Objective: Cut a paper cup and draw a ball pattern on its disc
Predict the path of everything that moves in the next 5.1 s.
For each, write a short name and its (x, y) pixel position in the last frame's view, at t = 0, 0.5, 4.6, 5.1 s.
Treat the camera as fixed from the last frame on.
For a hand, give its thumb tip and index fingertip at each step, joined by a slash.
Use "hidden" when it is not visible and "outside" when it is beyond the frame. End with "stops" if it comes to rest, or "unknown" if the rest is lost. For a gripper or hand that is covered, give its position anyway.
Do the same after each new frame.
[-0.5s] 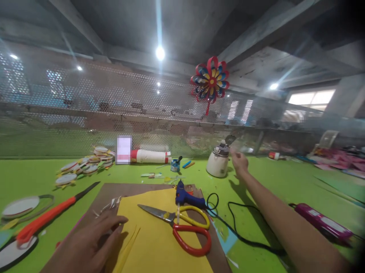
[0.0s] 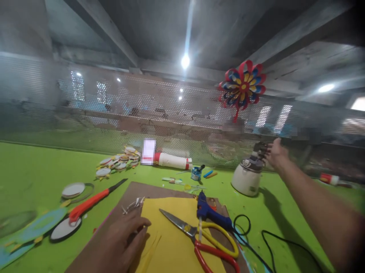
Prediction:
white water bottle with dark flip lid: (248, 177) (246, 178) (231, 174) (231, 174)
thin yellow paper strip: (148, 254) (148, 254) (167, 253) (165, 249)
left hand: (144, 230)/(150, 227) (145, 230)/(153, 230) (155, 254)/(163, 256) (153, 248)/(160, 258)

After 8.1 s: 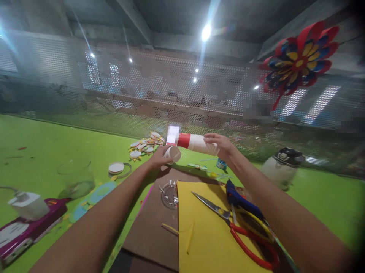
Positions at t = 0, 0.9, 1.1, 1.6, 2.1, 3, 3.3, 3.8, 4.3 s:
stack of red and white paper cups: (198, 143) (215, 156) (216, 160) (202, 166) (206, 174) stops
red and white paper cup: (172, 155) (180, 157) (179, 160) hidden hidden hidden hidden hidden hidden
left hand: (175, 155)/(175, 150) (183, 156)/(182, 150) (189, 154)/(191, 145) (210, 180)/(209, 166) (213, 189)/(215, 168) (212, 187)/(205, 172) (214, 192)/(208, 176) (219, 199)/(215, 172) (225, 195)/(213, 181)
right hand: (204, 136)/(203, 137) (221, 153)/(223, 149) (223, 157)/(224, 153) (222, 169)/(223, 163) (229, 178)/(229, 171) (229, 182)/(228, 175) (220, 186)/(217, 166) (218, 187)/(221, 168) (224, 193)/(227, 166)

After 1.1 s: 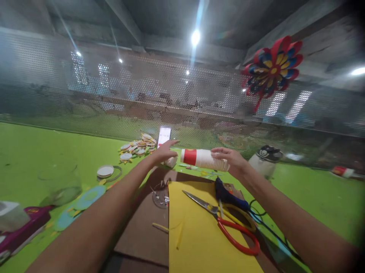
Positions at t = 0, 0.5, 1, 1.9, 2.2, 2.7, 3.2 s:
stack of red and white paper cups: (204, 159) (191, 165) (194, 172) stops
left hand: (180, 154)/(181, 146) (198, 178)/(198, 165) (201, 186)/(203, 166) (200, 184)/(194, 171) (202, 189)/(197, 174) (206, 195)/(203, 170) (211, 191)/(201, 178)
right hand: (211, 156)/(212, 152) (209, 167)/(210, 162) (215, 174)/(215, 169) (214, 178)/(215, 172) (206, 182)/(205, 164) (206, 184)/(209, 166) (212, 189)/(214, 163)

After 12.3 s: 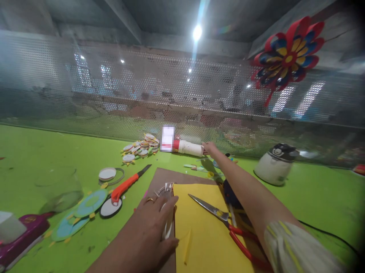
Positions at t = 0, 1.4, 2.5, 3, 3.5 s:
red and white paper cup: hidden (177, 190) (187, 211) (183, 205) (183, 202)
red and white paper cup: hidden (191, 208) outside (203, 205) (189, 179)
left hand: (168, 239)/(179, 198) (185, 212)/(183, 172) (185, 227)/(189, 202) (186, 218)/(188, 189) (188, 216)/(185, 194)
right hand: (200, 142)/(202, 142) outside/(190, 265) (237, 232)/(233, 239) unknown

